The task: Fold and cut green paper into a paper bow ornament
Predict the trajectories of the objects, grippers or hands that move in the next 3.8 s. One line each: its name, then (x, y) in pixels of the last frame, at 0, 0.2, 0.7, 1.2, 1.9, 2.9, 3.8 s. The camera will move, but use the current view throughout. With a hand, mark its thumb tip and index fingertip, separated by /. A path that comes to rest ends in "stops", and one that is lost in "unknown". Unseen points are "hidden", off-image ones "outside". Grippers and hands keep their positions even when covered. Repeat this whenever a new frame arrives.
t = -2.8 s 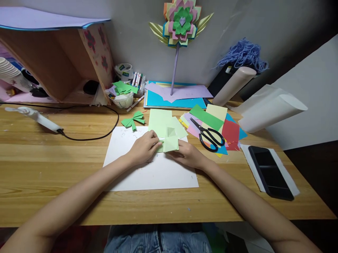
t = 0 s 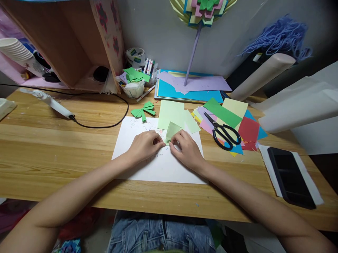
left hand: (165, 144)/(160, 145) (164, 144)/(160, 145) (163, 144)/(160, 146) (158, 143)/(161, 144) (160, 143)/(161, 145) (169, 156)/(172, 157) (181, 144)/(177, 147)
right hand: (173, 144)/(173, 145) (173, 143)/(172, 145) (172, 143)/(173, 145) (172, 145)/(167, 147) (173, 146)/(171, 149) (188, 148)/(183, 144) (193, 141)/(189, 137)

